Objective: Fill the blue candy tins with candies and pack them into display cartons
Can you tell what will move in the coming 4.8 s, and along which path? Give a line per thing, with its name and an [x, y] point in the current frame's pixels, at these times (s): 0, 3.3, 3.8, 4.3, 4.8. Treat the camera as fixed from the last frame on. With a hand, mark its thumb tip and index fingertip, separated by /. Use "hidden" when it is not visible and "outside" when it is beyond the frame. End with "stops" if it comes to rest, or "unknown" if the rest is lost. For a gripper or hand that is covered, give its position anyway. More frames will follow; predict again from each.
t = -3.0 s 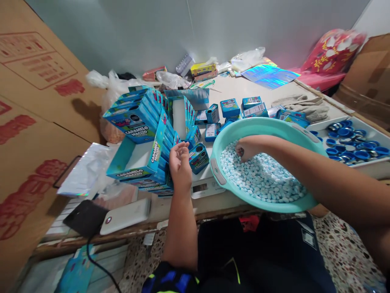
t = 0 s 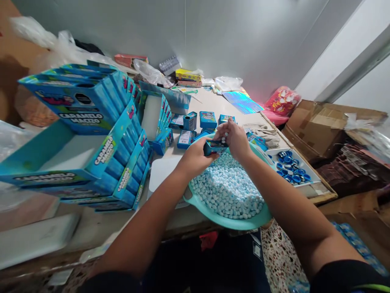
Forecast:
blue candy tin: [215, 147] [199, 147] [192, 146] [198, 147] [207, 143]
left hand: [219, 155]/[216, 142] [214, 150]/[199, 140] [212, 146]/[195, 137] [207, 145]/[197, 137] [213, 146]/[206, 134]

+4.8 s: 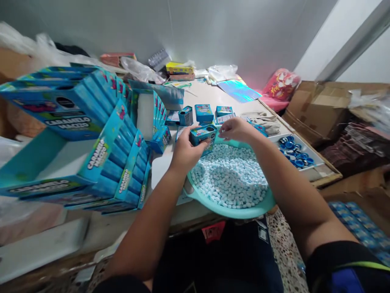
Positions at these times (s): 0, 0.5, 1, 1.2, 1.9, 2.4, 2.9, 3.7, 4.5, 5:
blue candy tin: [203, 137] [211, 141] [210, 141] [211, 140] [213, 141] [207, 139] [197, 129] [170, 163] [170, 163] [173, 158]
left hand: [210, 139]/[202, 128] [217, 147]/[210, 135] [215, 146]/[209, 133] [215, 147]/[210, 134] [216, 148]/[213, 134] [214, 143]/[210, 129] [205, 132]/[195, 117] [166, 159]/[152, 145] [153, 161]/[145, 146] [175, 161]/[168, 144]
right hand: [217, 137]/[221, 136] [210, 124]/[214, 124] [206, 128]/[210, 126] [208, 116]/[210, 126] [207, 118]/[211, 131] [202, 131]/[203, 133] unknown

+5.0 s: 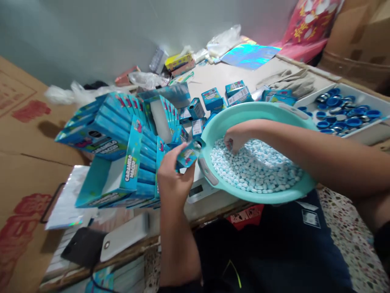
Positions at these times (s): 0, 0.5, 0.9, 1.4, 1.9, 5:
blue candy tin: [190, 154] [194, 142] [193, 141] [184, 163] [188, 163] [188, 163]
left hand: [193, 156]/[183, 142] [191, 152]/[205, 135] [192, 153]/[204, 135] [186, 167]/[175, 153] [180, 172]/[164, 151] [189, 168]/[170, 160]

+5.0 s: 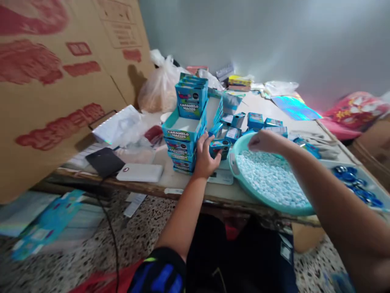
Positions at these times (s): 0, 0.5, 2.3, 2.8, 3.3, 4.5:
left hand: [217, 152]/[209, 138] [220, 156]/[216, 136] [209, 142]/[198, 133] [207, 141]/[200, 135] [206, 141]/[201, 137] [210, 142]/[206, 138]

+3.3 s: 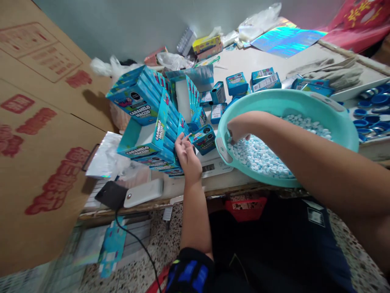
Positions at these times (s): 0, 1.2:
right hand: [234, 145]/[236, 140] [220, 123]/[221, 118]

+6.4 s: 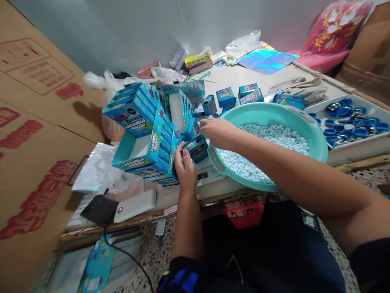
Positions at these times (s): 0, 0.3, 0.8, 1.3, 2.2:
blue candy tin: [197, 149] [197, 149] [197, 149] [197, 149] [91, 106]
left hand: [183, 149]/[183, 143] [180, 149]/[180, 143] [178, 150]/[174, 144] [200, 153]/[188, 139] [115, 118]/[92, 94]

